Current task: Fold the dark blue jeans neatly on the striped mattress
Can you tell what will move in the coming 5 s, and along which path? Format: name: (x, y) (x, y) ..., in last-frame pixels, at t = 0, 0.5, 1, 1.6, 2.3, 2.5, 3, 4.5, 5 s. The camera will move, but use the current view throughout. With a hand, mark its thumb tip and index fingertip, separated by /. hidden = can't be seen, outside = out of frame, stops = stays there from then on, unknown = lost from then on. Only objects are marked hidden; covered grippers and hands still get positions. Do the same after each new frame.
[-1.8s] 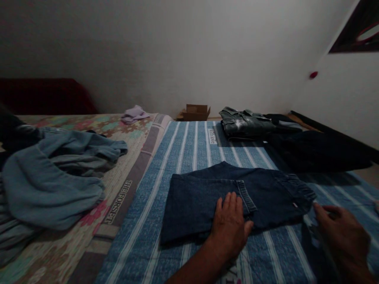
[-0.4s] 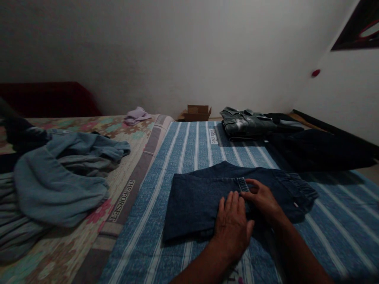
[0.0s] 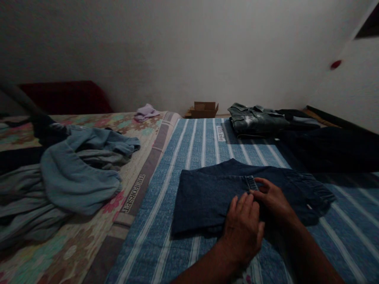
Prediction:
dark blue jeans: (236, 185) (236, 186) (236, 185) (235, 184) (233, 184) (233, 183) (234, 183) (245, 188) (244, 186)
left hand: (265, 224)/(260, 206) (264, 226)/(258, 207) (263, 225)/(257, 207) (260, 223)/(257, 205) (253, 219)/(255, 202) (251, 219)/(255, 202) (251, 219)/(254, 201) (237, 200)/(229, 186) (235, 203)/(228, 187)
right hand: (250, 190)/(252, 181) (249, 189)/(252, 181) (249, 190)/(251, 180) (249, 189)/(251, 179) (248, 187)/(250, 178) (248, 187)/(249, 178) (249, 186)/(250, 177) (296, 178)/(297, 171) (293, 178)/(293, 172)

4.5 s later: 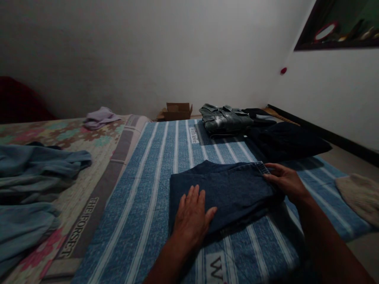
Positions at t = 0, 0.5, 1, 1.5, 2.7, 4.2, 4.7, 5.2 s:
dark blue jeans: (220, 192) (219, 190) (220, 182) (210, 185) (209, 186) (222, 189) (211, 190) (209, 190)
left hand: (212, 207)/(205, 192) (211, 210)/(204, 193) (227, 208)/(223, 193) (245, 200)/(237, 185) (251, 196)/(239, 177) (225, 213)/(217, 196) (248, 211)/(239, 188) (248, 207)/(236, 183)
right hand: (263, 174)/(263, 166) (260, 174)/(260, 167) (260, 174)/(261, 167) (260, 174)/(261, 167) (267, 179)/(269, 174) (278, 193)/(278, 191) (281, 189)/(290, 187) (278, 187)/(276, 187)

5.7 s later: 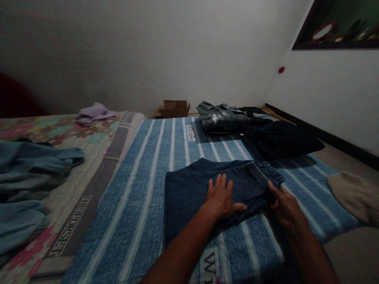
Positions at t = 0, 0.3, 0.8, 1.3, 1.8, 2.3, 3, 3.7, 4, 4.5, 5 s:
dark blue jeans: (204, 188) (213, 187) (211, 187) (211, 187) (212, 188) (212, 189) (206, 188) (205, 188) (205, 187) (227, 202) (227, 199)
left hand: (247, 207)/(231, 182) (253, 203)/(247, 191) (239, 180)/(241, 188) (240, 181)/(241, 190) (243, 189)/(246, 197) (248, 201)/(249, 188) (237, 203)/(236, 187) (240, 205)/(236, 186) (242, 205)/(236, 187) (247, 175)/(259, 163) (251, 169)/(254, 168)
right hand: (265, 183)/(265, 180) (266, 181)/(265, 180) (271, 180)/(266, 181) (267, 185)/(273, 187) (260, 182)/(269, 182) (263, 186)/(268, 182) (275, 186)/(286, 187) (263, 195)/(267, 200) (260, 191)/(262, 196) (259, 184)/(264, 173) (256, 189)/(256, 186)

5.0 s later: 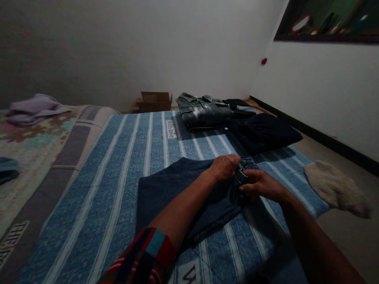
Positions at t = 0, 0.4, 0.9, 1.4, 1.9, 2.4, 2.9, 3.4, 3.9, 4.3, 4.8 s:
left hand: (235, 167)/(238, 167) (233, 163)/(234, 163) (234, 163)/(237, 164) (233, 164)/(237, 166) (234, 167)/(235, 161) (235, 161)/(235, 164) (237, 162)/(236, 164) (232, 176)/(229, 167) (232, 169)/(227, 169) stops
right hand: (240, 190)/(240, 186) (247, 192)/(252, 192) (245, 178)/(251, 189) (242, 184)/(248, 189) (240, 182)/(248, 190) (242, 181)/(248, 188) (244, 183)/(251, 190) (244, 184)/(250, 190) (244, 183)/(251, 191) (244, 186)/(249, 191) (240, 163)/(239, 160)

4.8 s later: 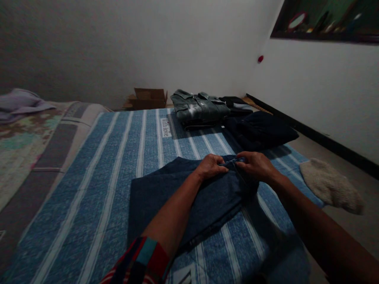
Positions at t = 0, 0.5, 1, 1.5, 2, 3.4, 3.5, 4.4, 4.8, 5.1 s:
dark blue jeans: (206, 200) (206, 199) (205, 200) (203, 198) (203, 198) (205, 199) (205, 200) (201, 199) (189, 190) (189, 190)
left hand: (227, 171)/(224, 170) (227, 172)/(224, 171) (230, 172)/(225, 170) (227, 172)/(223, 169) (227, 172)/(222, 170) (230, 163)/(226, 169) (230, 164)/(223, 169) (215, 169)/(213, 169) (223, 185)/(226, 184) (225, 192)/(227, 174)
right hand: (237, 163)/(235, 160) (238, 165)/(232, 162) (237, 163)/(236, 164) (239, 162)/(237, 162) (237, 164)/(238, 165) (230, 166)/(233, 166) (231, 166)/(233, 166) (230, 163)/(233, 169) (229, 164)/(234, 170) (231, 166)/(233, 170)

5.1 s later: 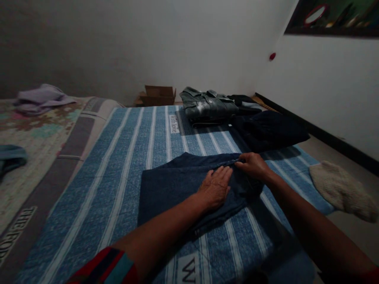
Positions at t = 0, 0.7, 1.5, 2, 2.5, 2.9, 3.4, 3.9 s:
left hand: (229, 188)/(232, 171) (236, 192)/(233, 174) (239, 192)/(233, 174) unknown
right hand: (236, 163)/(239, 167) (249, 180)/(253, 182) (254, 200)/(266, 203) (252, 187)/(265, 198) (249, 185)/(255, 192) (243, 192)/(241, 193) (244, 184)/(235, 173) (230, 185)/(230, 168)

